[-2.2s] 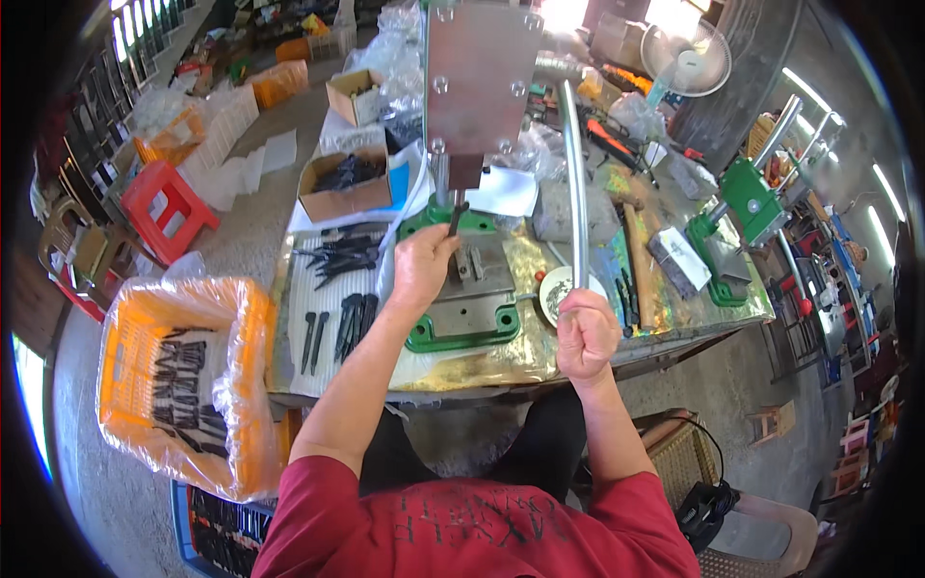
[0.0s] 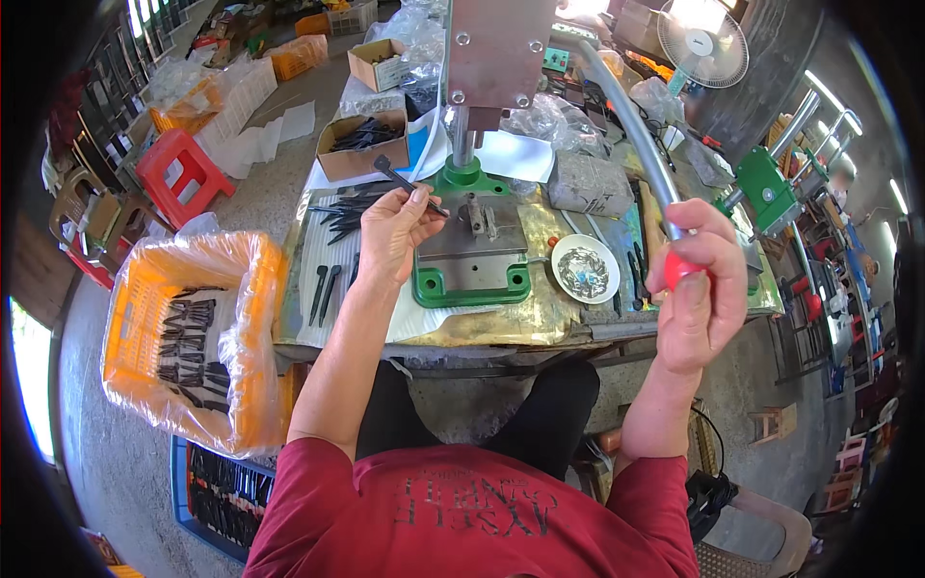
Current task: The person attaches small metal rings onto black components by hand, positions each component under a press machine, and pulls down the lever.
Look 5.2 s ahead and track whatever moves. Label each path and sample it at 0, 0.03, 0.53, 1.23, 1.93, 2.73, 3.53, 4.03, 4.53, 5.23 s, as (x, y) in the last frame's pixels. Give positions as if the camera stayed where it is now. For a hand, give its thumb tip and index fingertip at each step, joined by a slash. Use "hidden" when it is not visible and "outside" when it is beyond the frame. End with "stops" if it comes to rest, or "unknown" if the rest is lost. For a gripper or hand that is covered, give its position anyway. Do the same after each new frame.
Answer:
metal press lever with red knob: (640, 142) (643, 140) (648, 136) (669, 155) stops
black stick-shaped component: (410, 188) (409, 189) (374, 206) hidden hidden hidden hidden hidden hidden hidden
black stick-shaped component: hidden hidden hidden hidden (341, 211) (402, 278) (456, 346) (455, 354) (457, 357) (448, 329)
left hand: (424, 189)/(429, 191) (422, 192)/(427, 192) (384, 214)/(393, 211) (369, 283)/(362, 273) (356, 231)/(352, 221) (398, 294)/(395, 274) (453, 362)/(453, 357) (461, 366)/(461, 365) (462, 369)/(463, 367) (459, 337)/(463, 333)
right hand: (688, 274)/(679, 243) (692, 275)/(682, 240) (736, 282)/(751, 214) (603, 299)/(606, 277) (572, 304)/(573, 286) (508, 319)/(505, 301) (536, 293)/(534, 289) (586, 255)/(588, 255) (590, 259)/(590, 255) (562, 271)/(572, 257)

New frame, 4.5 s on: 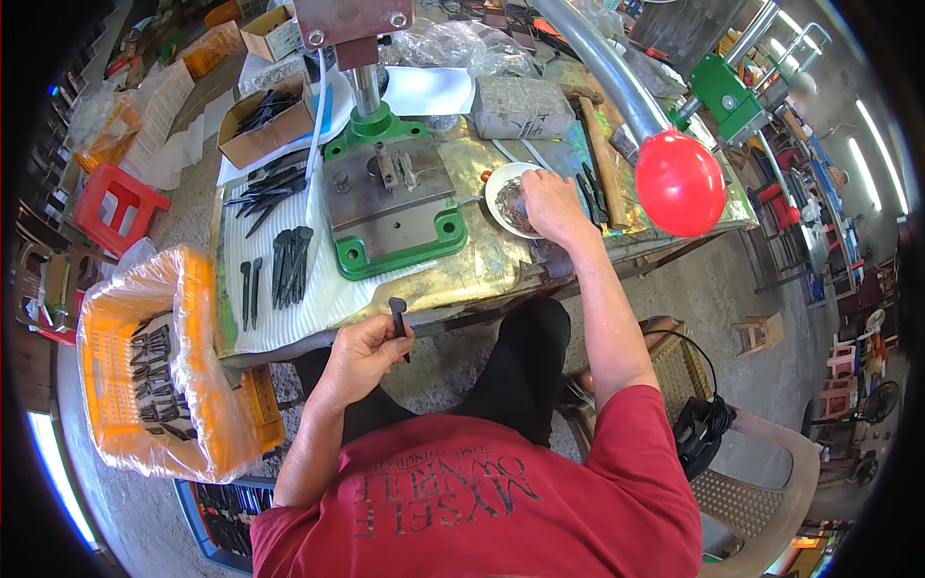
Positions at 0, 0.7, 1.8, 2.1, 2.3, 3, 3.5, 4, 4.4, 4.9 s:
black stick-shaped component: (400, 328) (380, 302) (356, 282) (358, 283) (359, 286) (349, 269) (325, 154) (352, 137) stops
small metal ring: hidden (500, 198) (407, 307) (408, 307) (410, 309) (399, 293) (359, 178) hidden hidden hidden
left hand: (408, 340)/(410, 337) (393, 309)/(398, 303) (361, 284)/(371, 279) (366, 287)/(375, 279) (371, 292)/(377, 282) (357, 272)/(365, 265) (339, 152)/(342, 150) (366, 139)/(364, 133) stops
right hand: (533, 189)/(532, 185) (498, 210)/(507, 192) (414, 302)/(420, 280) (415, 303)/(421, 282) (413, 302)/(422, 278) (420, 289)/(425, 265) (443, 283)/(444, 265) (448, 283)/(449, 266) stops

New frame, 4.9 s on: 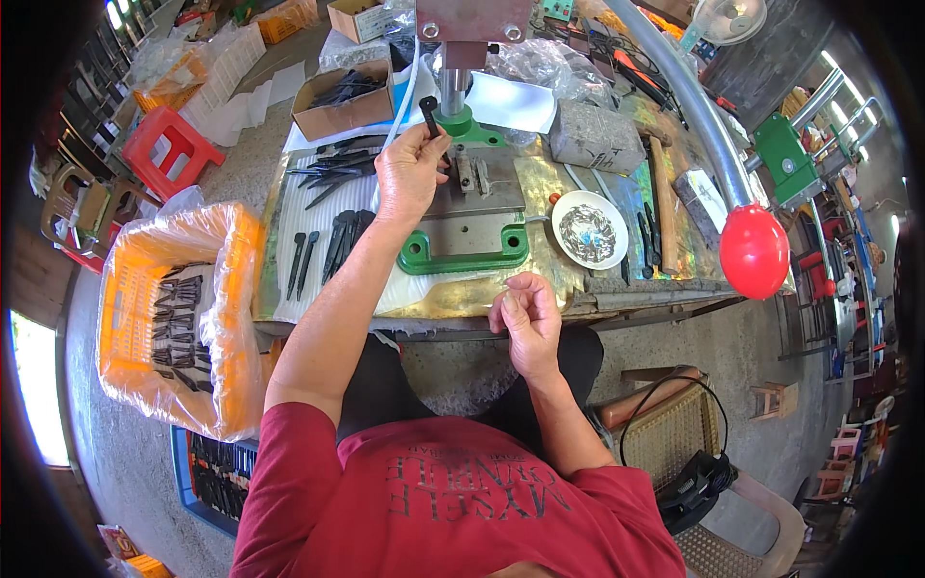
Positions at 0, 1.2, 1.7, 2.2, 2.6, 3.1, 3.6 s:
metal press lever with red knob: (698, 113) (698, 113) (668, 75) (667, 75) (670, 69) (607, 101) (671, 72)
black stick-shaped component: (435, 133) (458, 136) stops
left hand: (448, 139)/(447, 132) (459, 143)/(456, 142) stops
right hand: (508, 298)/(511, 280) (755, 270)/(745, 213) (779, 298)/(784, 186) (794, 235)/(747, 208) (811, 230)/(757, 220) (583, 232)/(593, 241) (778, 167)/(740, 181)

